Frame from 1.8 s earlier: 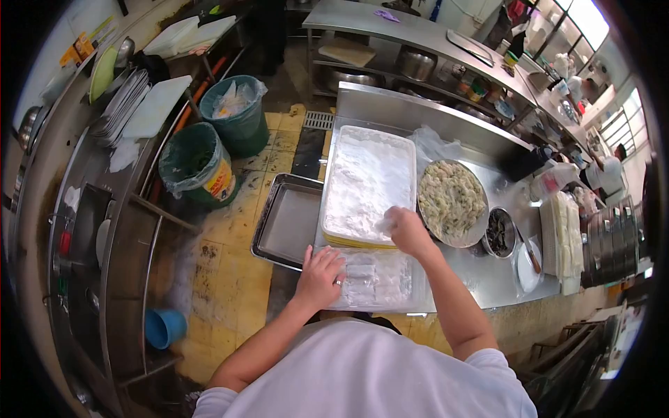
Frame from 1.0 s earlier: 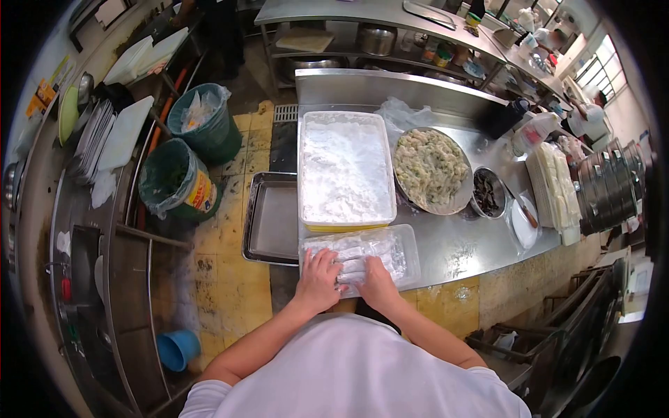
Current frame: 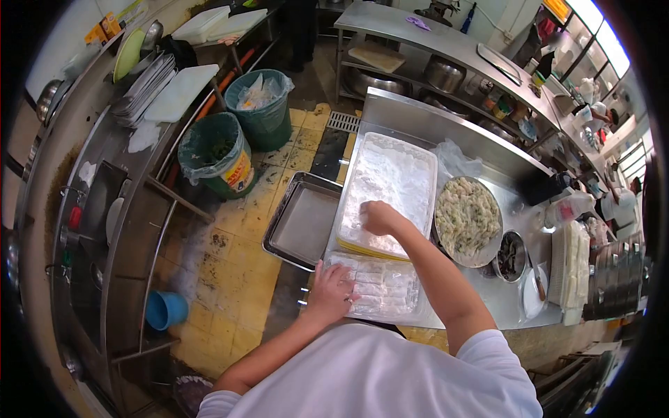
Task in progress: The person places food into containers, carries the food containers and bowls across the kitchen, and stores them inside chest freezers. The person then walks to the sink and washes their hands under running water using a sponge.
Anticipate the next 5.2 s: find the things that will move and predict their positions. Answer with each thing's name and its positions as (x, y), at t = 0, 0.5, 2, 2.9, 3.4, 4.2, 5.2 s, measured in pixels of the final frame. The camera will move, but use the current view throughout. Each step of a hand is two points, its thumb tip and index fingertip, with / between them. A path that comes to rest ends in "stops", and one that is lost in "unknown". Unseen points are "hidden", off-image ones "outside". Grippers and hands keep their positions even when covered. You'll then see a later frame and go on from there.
flour-coated roll: (363, 217) (407, 243) hidden hidden hidden hidden hidden
flour-coated roll: hidden hidden hidden (360, 199) (367, 204) (402, 272) hidden
left hand: (356, 297)/(354, 286) (360, 294)/(360, 289) (367, 307)/(371, 280) unknown
right hand: (366, 224)/(367, 218) (410, 249)/(411, 238) (353, 231)/(352, 224) (357, 204)/(361, 192) (366, 214)/(365, 200) (406, 276)/(406, 270) (354, 205)/(357, 200)

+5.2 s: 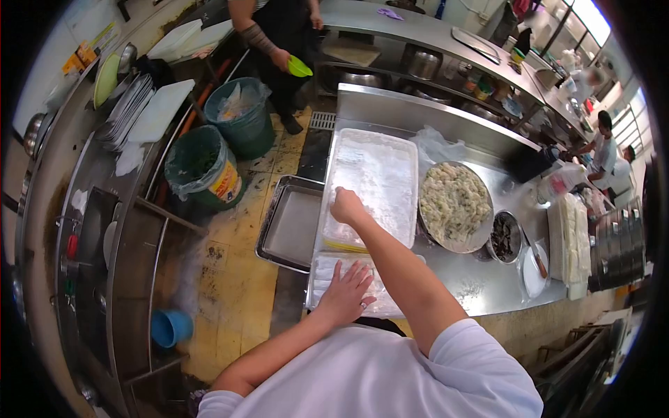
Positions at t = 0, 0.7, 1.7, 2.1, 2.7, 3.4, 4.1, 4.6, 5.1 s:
flour-coated roll: (336, 199) (391, 279) hidden hidden hidden hidden hidden hidden hidden
flour-coated roll: hidden hidden hidden (355, 168) (352, 187) (393, 292) (386, 293) hidden hidden
left hand: (372, 299)/(370, 277) (358, 294)/(360, 279) (377, 293)/(377, 274) (351, 286)/(350, 271) (346, 282)/(346, 269) (349, 292)/(356, 281) (359, 304)/(371, 291) (372, 319)/(384, 297) (342, 255)/(345, 244)
right hand: (335, 203)/(338, 198) (402, 285)/(405, 275) (361, 178)/(364, 166) (351, 173)/(356, 165) (354, 193)/(352, 184) (400, 294)/(400, 288) (383, 303)/(401, 289) (401, 211)/(403, 206) (393, 236)/(393, 225)

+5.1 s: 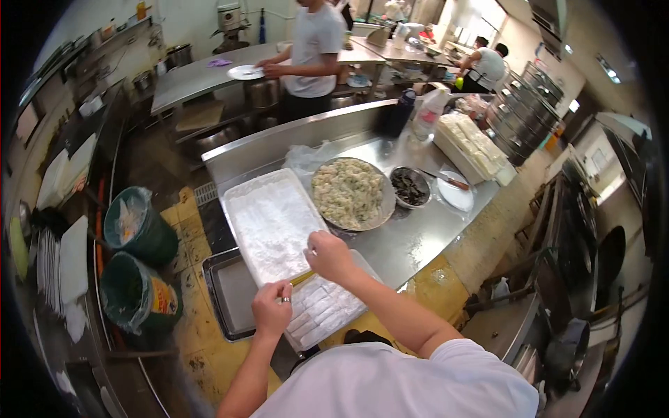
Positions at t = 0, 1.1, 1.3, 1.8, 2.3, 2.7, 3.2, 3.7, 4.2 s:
white plastic tub of flour: (278, 226) (278, 226) (278, 226) (278, 226) (278, 226) (278, 226) (278, 226) (275, 229) (227, 229)
yellow rectangular lid: (302, 278) (302, 278) (302, 278) (302, 278) (302, 278) (302, 278) (302, 278) (302, 278) (285, 239)
knife with wooden handle: (445, 179) (444, 174) (460, 174) (463, 194) (452, 188) (379, 203) (379, 241) (381, 246) (376, 242)
round white wrappers in clear plastic: (455, 191) (455, 191) (455, 191) (458, 193) (422, 166) (273, 209) (278, 222) (275, 223) (228, 223)
left hand: (287, 291)/(284, 282) (451, 223)/(443, 221) (453, 209)/(439, 202) (452, 193)/(447, 193) (419, 175)/(419, 181) (273, 212)/(271, 216) (265, 241)/(250, 245) (251, 253)/(250, 268) (206, 263)/(210, 267)
right hand: (314, 250)/(308, 242) (458, 188)/(459, 185) (473, 187)/(474, 185) (471, 207)/(470, 207) (461, 192)/(456, 189) (396, 217)/(392, 216) (409, 252)/(408, 247) (398, 244)/(400, 237) (319, 240)/(319, 241)

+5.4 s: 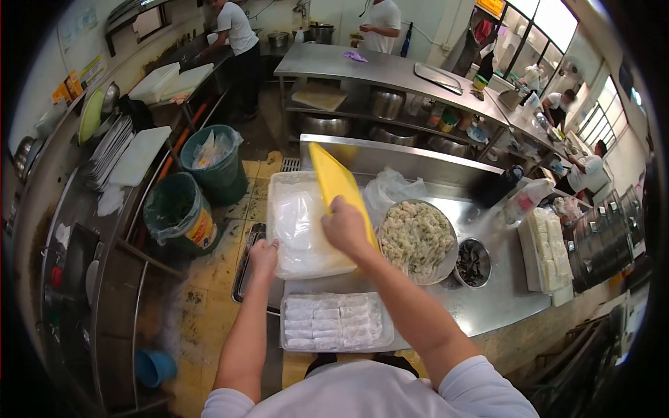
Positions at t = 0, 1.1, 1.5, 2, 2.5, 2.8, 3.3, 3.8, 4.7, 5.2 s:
white plastic tub of flour: (305, 225) (323, 223) (323, 220) (323, 221) (323, 220) (325, 219) (334, 210) stops
yellow rectangular lid: (341, 199) (322, 220) (322, 217) (321, 219) (322, 217) (324, 217) (336, 204) stops
knife with wooden handle: hidden hidden hidden hidden hidden hidden (412, 300) (413, 304) (343, 202) (343, 202)
left hand: (277, 241)/(271, 254) (282, 238)/(278, 229) (281, 237)/(278, 228) (280, 239)/(277, 231) (283, 243)/(279, 226) (283, 239)/(279, 224) (292, 218)/(290, 208) (285, 221)/(281, 214) (332, 291)/(333, 285) (410, 291)/(408, 284)
right hand: (327, 215)/(335, 210) (364, 233)/(365, 235) (362, 229)/(364, 234) (360, 231)/(363, 231) (363, 232)/(367, 230) (364, 233)/(366, 231) (425, 293)/(428, 285) (427, 326)/(430, 322) (386, 238)/(389, 230) (477, 283)/(471, 286)

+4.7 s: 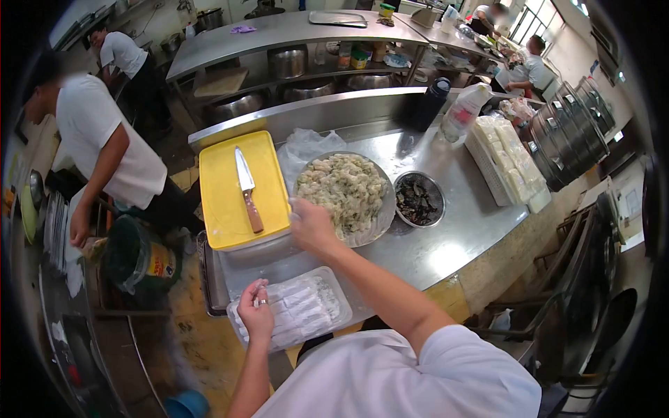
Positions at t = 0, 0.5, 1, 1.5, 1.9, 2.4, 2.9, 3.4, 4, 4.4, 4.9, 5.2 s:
steel bowl of dark food: (418, 200) (422, 198) (429, 197) (415, 217) (387, 216) (362, 209) (357, 213) stops
clear plastic container of rolls: (292, 310) (292, 310) (292, 310) (292, 310) (292, 310) (292, 310) (292, 310) (292, 310) (294, 310) (288, 309) (264, 284) (283, 294)
clear plastic lid: hidden hidden hidden hidden hidden hidden hidden hidden hidden hidden (295, 320) (266, 337)
left hand: (261, 289)/(260, 282) (344, 261)/(340, 253) (382, 266)/(374, 261) (383, 242)/(407, 238) (346, 261)/(372, 254) (301, 290)/(332, 276) (303, 297)/(329, 287) (226, 338)/(228, 339) (224, 336)/(239, 339) (217, 337)/(230, 324) (259, 336)/(248, 339) (241, 366)/(239, 364)
right hand: (290, 215)/(292, 204) (430, 221)/(425, 225) (445, 214)/(438, 213) (440, 235)/(429, 236) (413, 232)/(403, 234) (389, 224)/(382, 225) (385, 223)/(382, 226) (356, 285)/(350, 282) (344, 299)/(345, 298) (345, 299)/(345, 298) (331, 278)/(321, 273) (342, 289)/(335, 285)

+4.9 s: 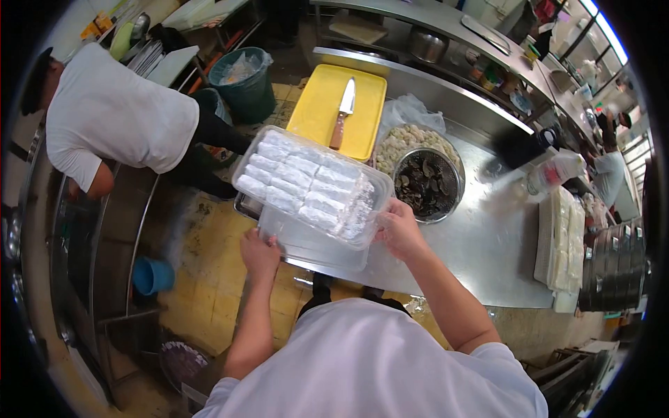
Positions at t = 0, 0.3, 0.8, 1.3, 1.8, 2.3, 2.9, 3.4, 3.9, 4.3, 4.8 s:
clear plastic container of rolls: (313, 186) (320, 208) (324, 232) (322, 231) (322, 231) (322, 231) (324, 232) (326, 230) (343, 251) (382, 272) (426, 298)
clear plastic lid: (311, 242) (273, 247) (218, 245) (323, 227) (323, 228) (322, 231) (325, 231) (327, 228) (343, 251) (379, 269) (419, 293)
left hand: (271, 235)/(259, 232) (232, 256)/(231, 254) (172, 270)/(177, 269) (257, 227)/(257, 225) (263, 233)/(261, 231) (267, 233)/(267, 231) (277, 198)/(271, 210) (276, 197)/(275, 207) (291, 214)/(290, 227) (344, 221)/(335, 231) (395, 234)/(387, 243)
right hand: (374, 216)/(368, 206) (374, 235)/(370, 228) (379, 251)/(382, 254) (382, 248)/(381, 249) (378, 251)/(383, 241) (378, 256)/(382, 253) (379, 259)/(379, 255) (381, 246)/(383, 246) (397, 268)/(399, 273) (417, 302)/(413, 302) (442, 329)/(438, 320)

